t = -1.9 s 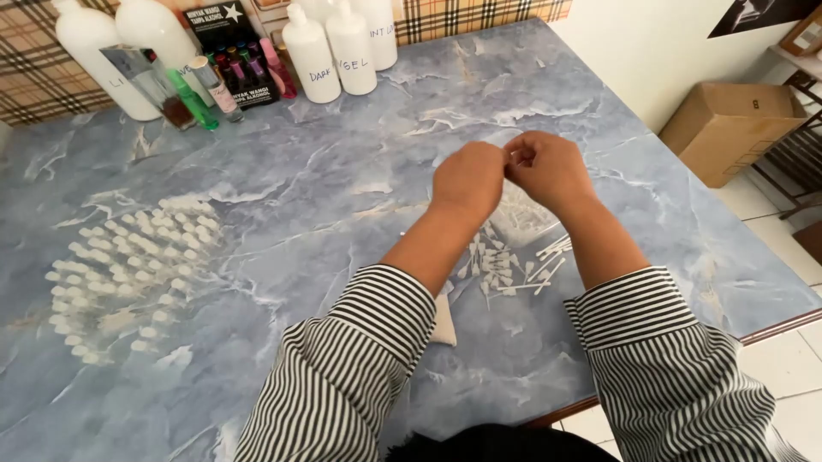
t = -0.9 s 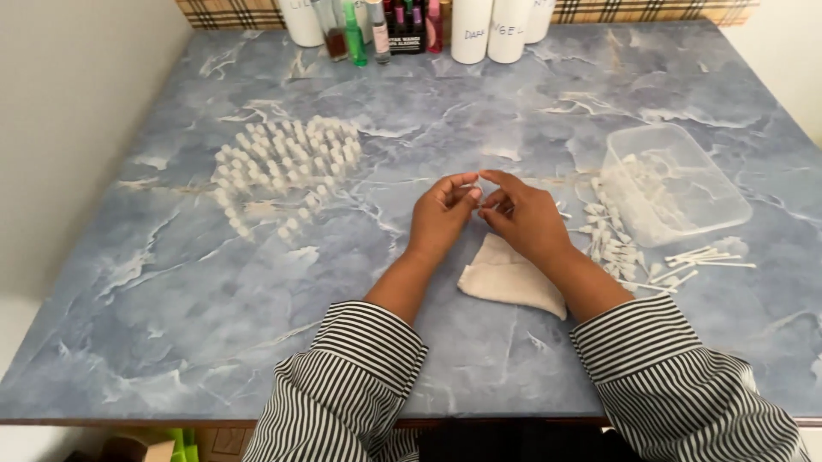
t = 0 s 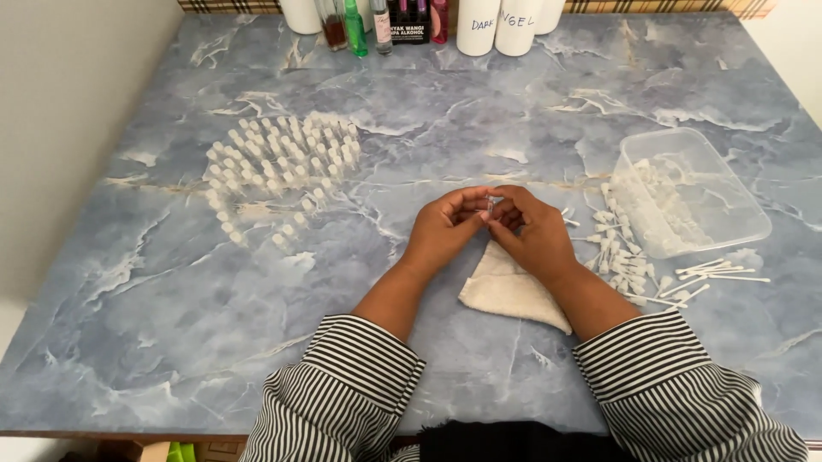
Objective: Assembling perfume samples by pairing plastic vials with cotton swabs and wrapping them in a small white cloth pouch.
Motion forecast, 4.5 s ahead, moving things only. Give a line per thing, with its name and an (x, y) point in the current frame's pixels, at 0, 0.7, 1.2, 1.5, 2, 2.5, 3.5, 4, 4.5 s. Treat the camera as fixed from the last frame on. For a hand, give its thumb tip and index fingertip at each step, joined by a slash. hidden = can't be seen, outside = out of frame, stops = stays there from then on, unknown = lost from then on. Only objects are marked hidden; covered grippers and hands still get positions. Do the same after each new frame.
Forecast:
clear plastic spray pump with thin tube: (489, 205) (494, 198) (492, 197) (490, 200) (490, 203) (489, 205) (462, 183) (487, 199) (485, 201)
small off-white cloth: (510, 287) (510, 287) (510, 287) (510, 287) (510, 287) (510, 287) (510, 216) (494, 222) (494, 230)
left hand: (487, 215)/(488, 187) (483, 212)/(490, 192) (478, 204)/(480, 190) (480, 206)/(477, 190) (481, 210)/(479, 191) (489, 216)/(491, 193) (465, 194)/(461, 180) (491, 216)/(490, 195) (488, 209)/(482, 191)
right hand: (489, 226)/(491, 193) (491, 215)/(501, 183) (491, 215)/(502, 183) (496, 211)/(503, 187) (498, 210)/(503, 194) (494, 213)/(494, 193) (523, 199)/(526, 192) (496, 208)/(496, 191) (495, 209)/(497, 205)

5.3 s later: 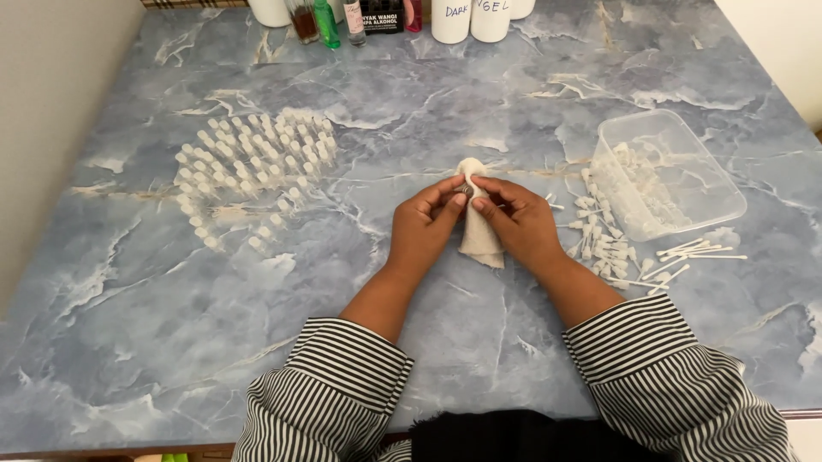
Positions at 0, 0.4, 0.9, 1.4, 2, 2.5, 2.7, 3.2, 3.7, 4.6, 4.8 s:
left hand: (460, 197)/(462, 177) (465, 196)/(462, 184) (469, 199)/(465, 185) (468, 195)/(465, 189) (464, 197)/(463, 184) (472, 204)/(470, 194) (471, 200)/(468, 189) (460, 194)/(461, 184) (466, 202)/(466, 187) stops

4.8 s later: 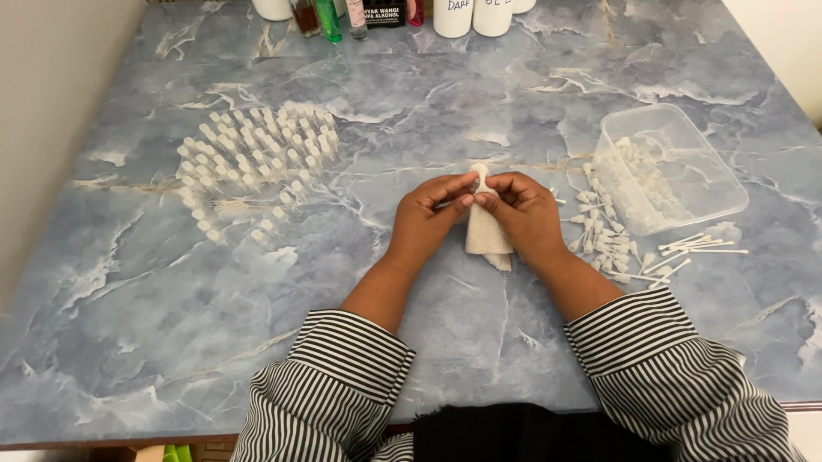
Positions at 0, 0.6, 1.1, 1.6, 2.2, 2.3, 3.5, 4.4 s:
small off-white cloth: (485, 222) (485, 223) (494, 230) (487, 225) (483, 237) (481, 249) (486, 264) (486, 264)
white cotton swab: hidden hidden hidden hidden (544, 197) (544, 197) (527, 193) (506, 179)
left hand: (473, 198)/(470, 175) (476, 203)/(472, 182) (472, 204)/(472, 185) (474, 204)/(469, 182) (464, 192)/(458, 172) (463, 192)/(457, 172) (474, 207)/(474, 188) (477, 210)/(475, 191)
right hand: (478, 196)/(486, 183) (479, 194)/(483, 180) (483, 196)/(486, 188) (478, 194)/(479, 181) (472, 212)/(469, 204) (465, 227)/(460, 218) (526, 201)/(522, 183) (518, 169)/(521, 161)

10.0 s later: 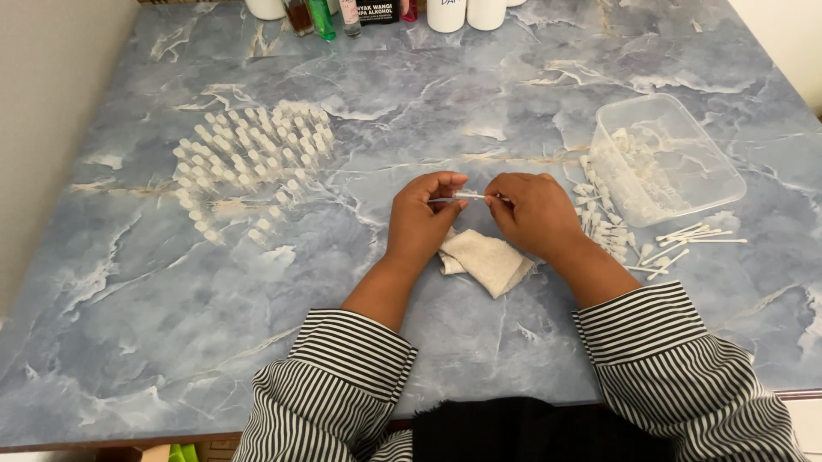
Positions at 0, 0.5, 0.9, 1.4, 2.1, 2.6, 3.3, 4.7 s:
small off-white cloth: (487, 261) (487, 261) (487, 261) (487, 261) (487, 261) (487, 261) (487, 261) (483, 218)
white cotton swab: (483, 196) (490, 191) (507, 179) (520, 186) hidden hidden hidden hidden
right hand: (491, 196)/(490, 198) (499, 189)/(498, 193) (513, 180)/(513, 182) (510, 187)/(506, 173) (480, 202)/(476, 184) (479, 200)/(473, 186) (480, 196)/(477, 185) (473, 194)/(473, 182)

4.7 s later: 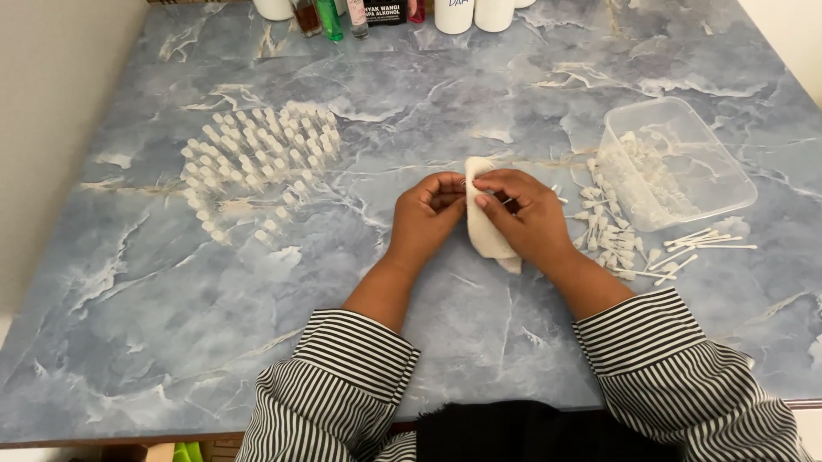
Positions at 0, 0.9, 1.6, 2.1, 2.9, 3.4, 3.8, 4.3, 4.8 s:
small off-white cloth: (487, 219) (491, 220) (490, 286) (496, 296) stops
left hand: (470, 200)/(466, 179) (474, 204)/(472, 181) (475, 202)/(475, 180) (477, 217)/(477, 191) (521, 221)/(530, 200) (569, 216)/(568, 195) (571, 217)/(572, 197) (569, 219)/(571, 203) (564, 194)/(566, 168)
right hand: (477, 195)/(477, 184) (483, 192)/(485, 184) (464, 234)/(468, 230) (490, 213)/(488, 203) (559, 176)/(558, 171) (584, 201)/(581, 205) (590, 201)/(585, 206) (592, 200)/(588, 206) (563, 171)/(560, 156)

